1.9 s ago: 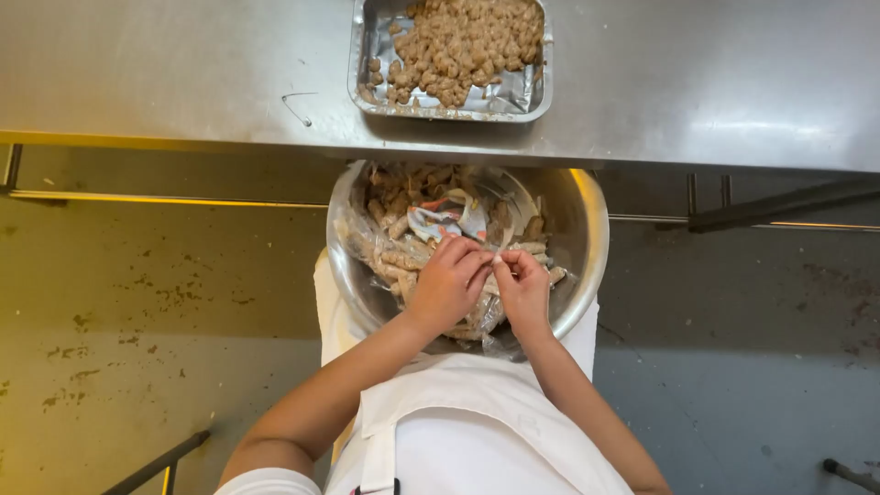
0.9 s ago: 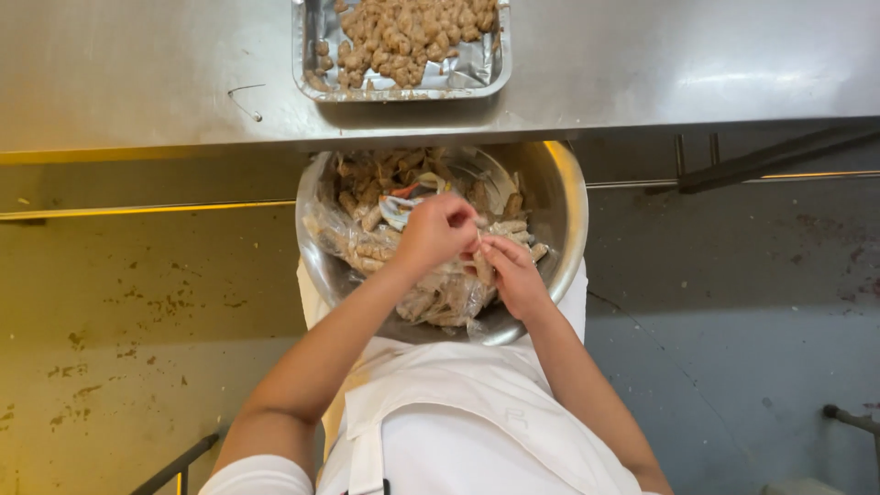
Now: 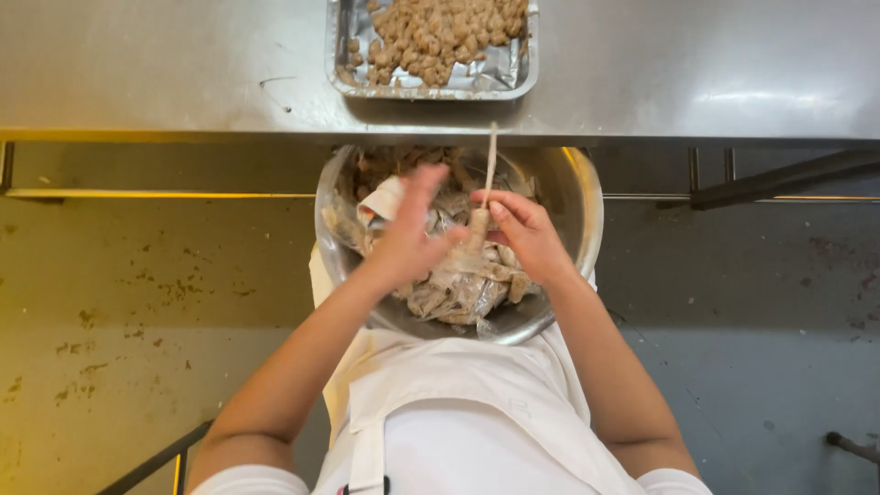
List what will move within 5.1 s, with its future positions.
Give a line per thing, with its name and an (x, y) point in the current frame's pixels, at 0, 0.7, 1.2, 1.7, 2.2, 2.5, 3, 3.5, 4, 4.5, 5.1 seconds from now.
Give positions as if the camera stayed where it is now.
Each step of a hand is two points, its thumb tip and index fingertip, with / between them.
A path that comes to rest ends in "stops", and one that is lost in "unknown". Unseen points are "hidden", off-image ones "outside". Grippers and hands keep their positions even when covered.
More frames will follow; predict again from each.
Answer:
white and orange patterned cloth: (384, 201) (387, 191) (387, 191) (387, 191) (387, 191) (387, 191) (387, 191) (387, 191) (387, 191) (387, 191) (437, 216)
plastic-wrapped tan food roll: hidden (514, 220) (474, 291) (479, 271) (544, 267) (544, 262) (464, 218) (463, 239) (465, 263) (469, 269) (479, 271)
left hand: (472, 231)/(447, 171) (497, 233)/(510, 231) (456, 183)/(456, 210) (463, 264)/(477, 240) (474, 188)/(471, 180) (418, 115)/(419, 65) (472, 242)/(476, 249) (461, 232)/(466, 220) (467, 266)/(464, 262) (463, 265)/(462, 259) (452, 239)/(452, 224)
right hand: (492, 203)/(478, 195) (534, 201)/(513, 196) (480, 262)/(464, 272) (476, 259)/(463, 266) (546, 262)/(532, 279) (544, 258)/(530, 271) (497, 206)/(489, 208) (473, 242)/(474, 236) (475, 255)/(471, 243) (463, 266)/(465, 259) (479, 246)/(470, 248)

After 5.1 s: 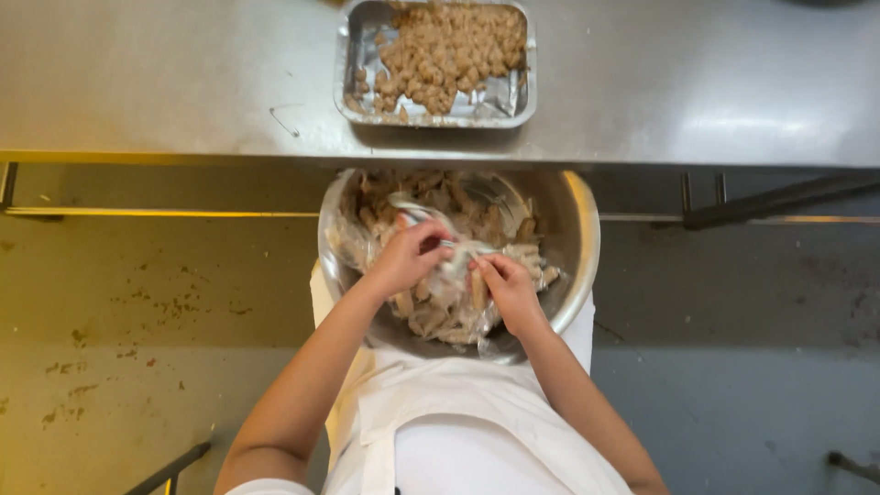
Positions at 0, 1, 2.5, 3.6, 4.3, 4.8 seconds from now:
plastic-wrapped tan food roll: (477, 286) (383, 35) hidden hidden hidden hidden
plastic-wrapped tan food roll: hidden hidden (514, 279) (484, 255) (483, 258) (471, 280)
left hand: (451, 255)/(451, 240) (386, 102)/(365, 38) (477, 245)/(478, 240) (483, 256)/(472, 219) (477, 268)/(479, 255) (463, 280)/(463, 272)
right hand: (477, 262)/(468, 264) (498, 272)/(488, 263) (512, 280)/(500, 282) (486, 241)/(485, 246) (481, 258)/(480, 251) (469, 272)/(474, 261)

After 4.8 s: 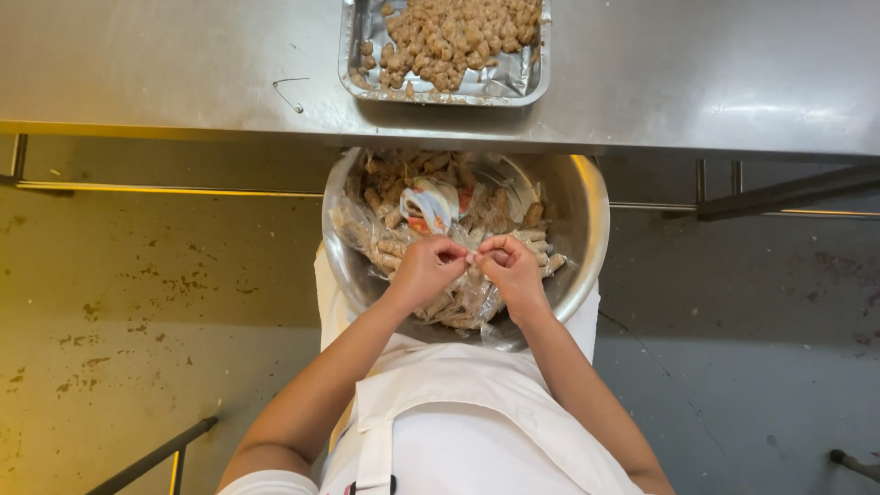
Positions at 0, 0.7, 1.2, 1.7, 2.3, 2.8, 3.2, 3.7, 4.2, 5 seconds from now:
white and orange patterned cloth: (433, 205) (442, 207) (426, 193) (453, 218) (380, 191) stops
plastic-wrapped tan food roll: (476, 264) (495, 260) (469, 256) (459, 253) hidden hidden hidden hidden hidden hidden
plastic-wrapped tan food roll: hidden hidden hidden hidden (533, 288) (530, 268) (492, 228) (491, 279) (491, 267) (506, 240)
left hand: (468, 264)/(468, 255) (429, 229)/(426, 220) (408, 181)/(402, 186) (455, 235)/(456, 234) (464, 264)/(482, 239) (535, 289)/(538, 282) (487, 199)/(503, 212) (451, 179)/(460, 187) (484, 265)/(483, 255) (393, 196)/(397, 148)
right hand: (473, 256)/(479, 245) (496, 235)/(485, 236) (461, 256)/(460, 262) (451, 246)/(447, 263) (532, 295)/(537, 287) (542, 262)/(541, 251) (500, 221)/(487, 208) (491, 254)/(480, 260) (490, 261)/(486, 268) (497, 236)/(498, 239)

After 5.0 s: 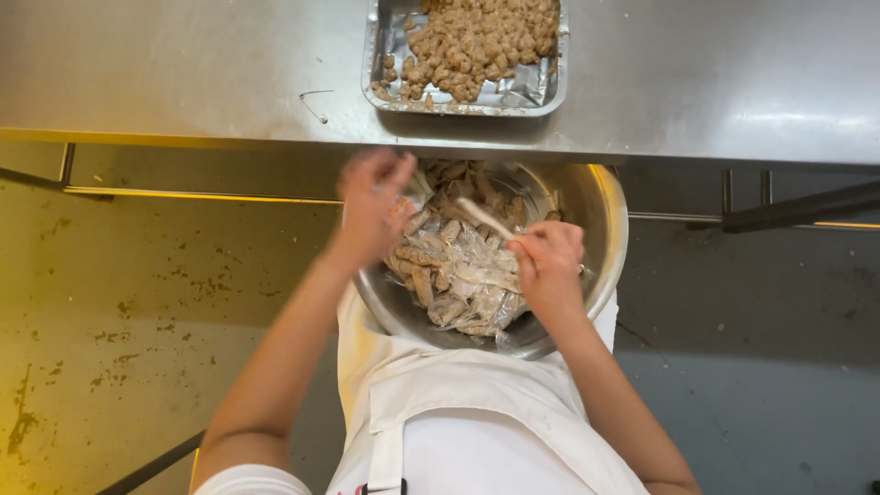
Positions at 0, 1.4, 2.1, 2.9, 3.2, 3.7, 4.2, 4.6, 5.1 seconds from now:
white and orange patterned cloth: (417, 197) (417, 197) (417, 197) (413, 213) (457, 258) (426, 194) stops
plastic-wrapped tan food roll: (520, 246) (485, 269) (484, 268) (490, 275) (466, 270) hidden hidden hidden hidden
plastic-wrapped tan food roll: hidden hidden hidden hidden hidden (527, 256) (536, 254) (504, 290) (503, 280)
left hand: (410, 201)/(414, 155) (479, 267)/(479, 260) (480, 264)/(480, 260) (442, 244)/(443, 234) (443, 224)/(451, 243) (480, 285)/(485, 262) (511, 253)/(515, 230) (491, 196)/(498, 214) (495, 270)/(501, 257)
right hand: (512, 243)/(512, 246) (487, 261)/(495, 250) (484, 264)/(485, 253) (494, 252)/(479, 260) (462, 266)/(458, 268) (537, 258)/(515, 253) (551, 220)/(537, 240) (510, 265)/(499, 274) (500, 267)/(493, 274)

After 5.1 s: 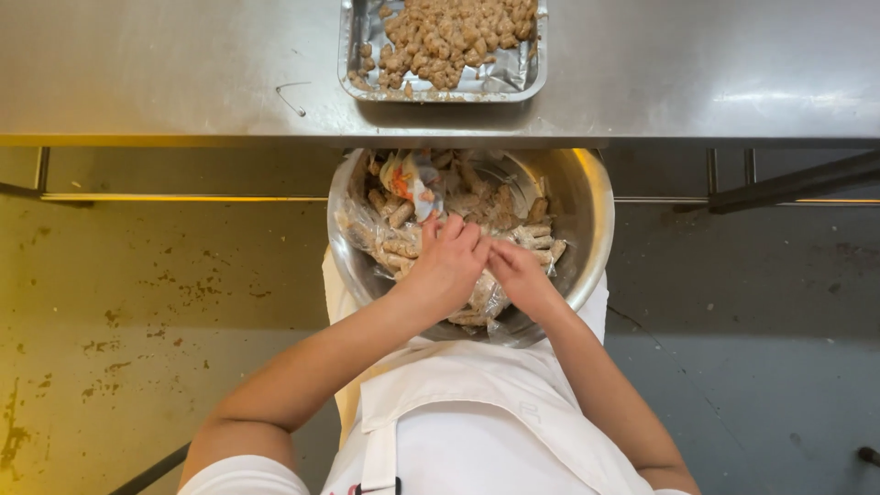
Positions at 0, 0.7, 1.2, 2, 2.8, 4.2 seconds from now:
plastic-wrapped tan food roll: (488, 265) (548, 250) (487, 200) (486, 254) (486, 259) hidden
left hand: (480, 256)/(485, 242) (348, 118)/(367, 55) (488, 263)/(496, 276) (485, 256)/(481, 244) (469, 257)/(468, 253) (453, 264)/(464, 239)
right hand: (485, 252)/(478, 259) (547, 246)/(531, 250) (515, 203)/(508, 205) (485, 250)/(488, 246) (482, 257)/(474, 247) (489, 263)/(486, 259)

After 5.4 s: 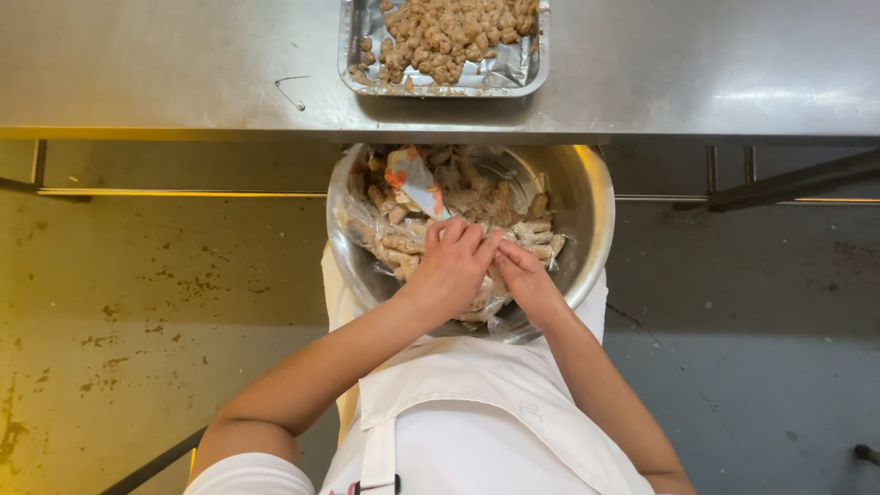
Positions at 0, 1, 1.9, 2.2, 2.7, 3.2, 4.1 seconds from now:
white and orange patterned cloth: (415, 182) (415, 182) (415, 182) (415, 182) (401, 167) (451, 214) (404, 167)
plastic-wrapped tan food roll: (495, 271) (481, 228) (481, 253) (476, 260) (481, 262) (469, 231) hidden
left hand: (484, 261)/(492, 243) (463, 240)/(455, 213) (466, 257)/(464, 255) (463, 261)/(463, 251) (431, 208)/(429, 194) (449, 183)/(459, 200) (477, 218)/(483, 200)
right hand: (490, 246)/(478, 260) (474, 226)/(477, 230) (474, 248)/(475, 239) (469, 260)/(470, 254) (483, 237)/(472, 240) (473, 230)/(466, 236) (517, 236)/(520, 237)

